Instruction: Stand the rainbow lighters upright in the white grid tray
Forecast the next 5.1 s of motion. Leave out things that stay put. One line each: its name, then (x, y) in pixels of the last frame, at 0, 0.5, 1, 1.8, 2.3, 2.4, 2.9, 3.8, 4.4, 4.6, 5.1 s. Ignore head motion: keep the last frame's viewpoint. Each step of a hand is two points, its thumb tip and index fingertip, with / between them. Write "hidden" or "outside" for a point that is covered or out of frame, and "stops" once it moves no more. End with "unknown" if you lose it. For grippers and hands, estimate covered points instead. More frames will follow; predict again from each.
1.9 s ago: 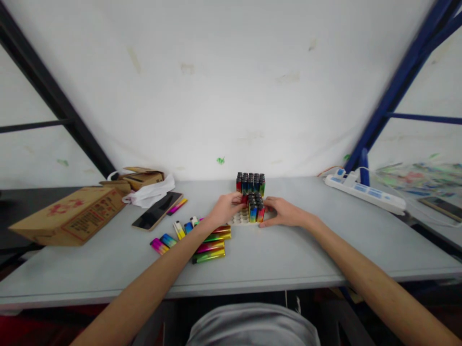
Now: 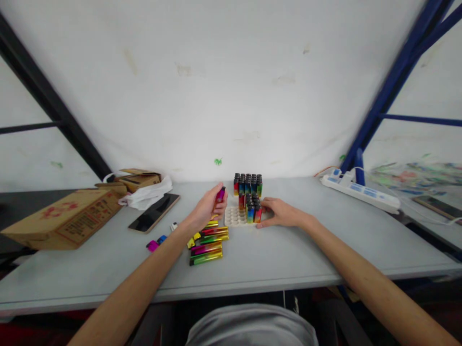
pink and gold lighter: (220, 195) (222, 200) (226, 195) (240, 204) stops
red and gold lighter: (215, 231) (215, 231) (215, 231) (215, 231) (215, 231) (215, 231) (216, 230) (220, 201) (214, 195) (215, 194) (237, 218)
left hand: (227, 183)/(225, 200) (233, 198)/(225, 208) (236, 196)/(230, 198) (243, 203)/(246, 201) (241, 206)/(241, 192) (235, 209)/(232, 207) (216, 233)/(218, 232) (226, 185)/(228, 196) (218, 187)/(214, 198) (218, 183)/(218, 197) (238, 197)/(232, 200)

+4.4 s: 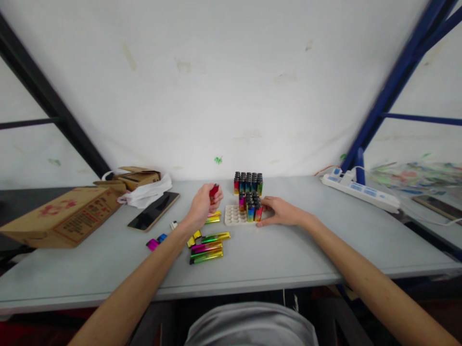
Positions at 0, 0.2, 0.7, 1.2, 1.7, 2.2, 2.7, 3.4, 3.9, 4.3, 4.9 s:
red and gold lighter: (214, 193) (215, 192) (237, 216) (259, 240) (244, 216) (243, 206) stops
green and gold lighter: (216, 237) (216, 237) (216, 237) (216, 237) (216, 237) (216, 237) (216, 237) (216, 237) (216, 237) (219, 235) (229, 199)
left hand: (218, 185)/(214, 196) (218, 181)/(218, 196) (238, 196)/(232, 198) (252, 244)/(258, 233) (246, 216)/(245, 211) (245, 205)/(237, 202) (246, 202)/(237, 201) (242, 207)/(245, 203) (220, 236)/(218, 233) (222, 238)/(222, 235) (236, 201)/(233, 197)

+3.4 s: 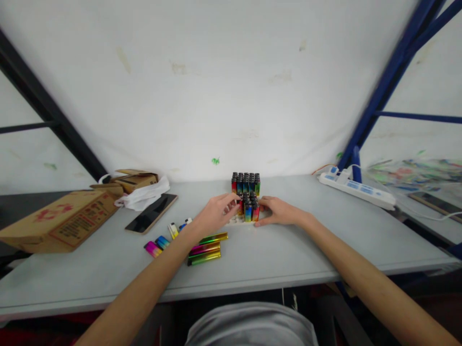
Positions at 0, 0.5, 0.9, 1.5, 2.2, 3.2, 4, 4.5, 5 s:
green and gold lighter: (214, 238) (214, 238) (217, 236) (226, 200) (225, 213) (221, 199) (222, 194) (224, 198) (238, 209)
left hand: (240, 207)/(242, 203) (218, 237)/(216, 234) (221, 239)/(220, 236) (233, 202)/(230, 198) (236, 195)/(233, 206) (233, 194)/(222, 206) (230, 192)/(228, 198) (233, 195)/(235, 202) (240, 211)/(244, 204)

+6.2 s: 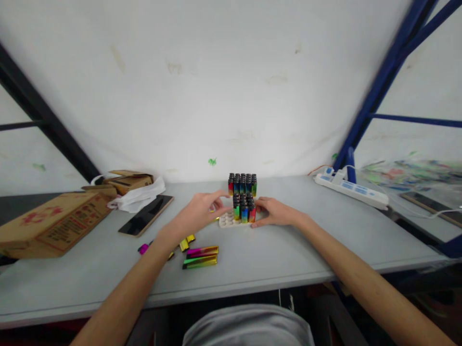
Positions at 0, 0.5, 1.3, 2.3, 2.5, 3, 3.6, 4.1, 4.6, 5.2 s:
blue and gold lighter: (179, 231) (179, 231) (185, 220) (209, 185) (211, 194) (214, 205) (225, 197) (238, 211) stops
silver and gold lighter: hidden (188, 229) (195, 218) hidden hidden hidden (193, 218) stops
left hand: (231, 212)/(232, 201) (189, 261)/(198, 237) (195, 227)/(197, 211) (220, 187)/(212, 173) (221, 193)/(219, 194) (220, 197)/(216, 211) (231, 199)/(230, 204) (237, 214)/(240, 208) (239, 217)/(242, 208) (204, 207)/(206, 207)

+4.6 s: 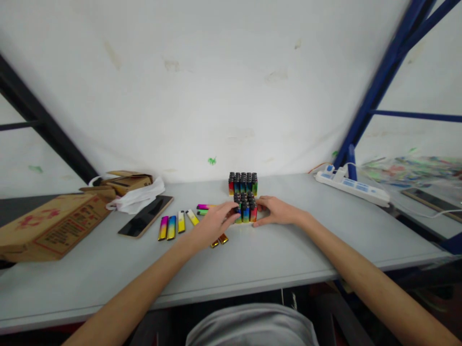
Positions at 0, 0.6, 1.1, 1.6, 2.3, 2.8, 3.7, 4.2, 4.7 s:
pink and gold lighter: (204, 207) (209, 207) (206, 192) (208, 198) (210, 200) (225, 201) (231, 202) stops
green and gold lighter: (203, 212) (203, 212) (203, 212) (203, 212) (203, 212) (203, 212) (203, 212) (206, 199) (207, 197)
left hand: (239, 216)/(243, 208) (204, 207)/(206, 207) (208, 189)/(206, 189) (211, 187)/(213, 203) (218, 193)/(216, 197) (230, 202)/(229, 199) (215, 208)/(219, 201) (216, 205)/(215, 200) (219, 193)/(217, 197)

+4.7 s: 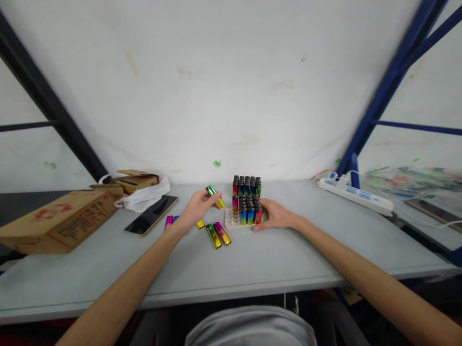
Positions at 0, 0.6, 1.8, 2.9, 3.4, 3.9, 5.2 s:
green and gold lighter: (215, 197) (211, 201) (236, 204) (235, 207) (235, 207) (235, 207) hidden
green and gold lighter: (214, 235) (214, 235) (214, 235) (214, 236) (214, 207) (212, 194) (236, 209)
left hand: (224, 194)/(221, 199) (215, 190)/(215, 204) (235, 208)/(238, 204) (212, 241)/(216, 223) (217, 211)/(213, 208) (219, 190)/(217, 201) (233, 208)/(236, 204)

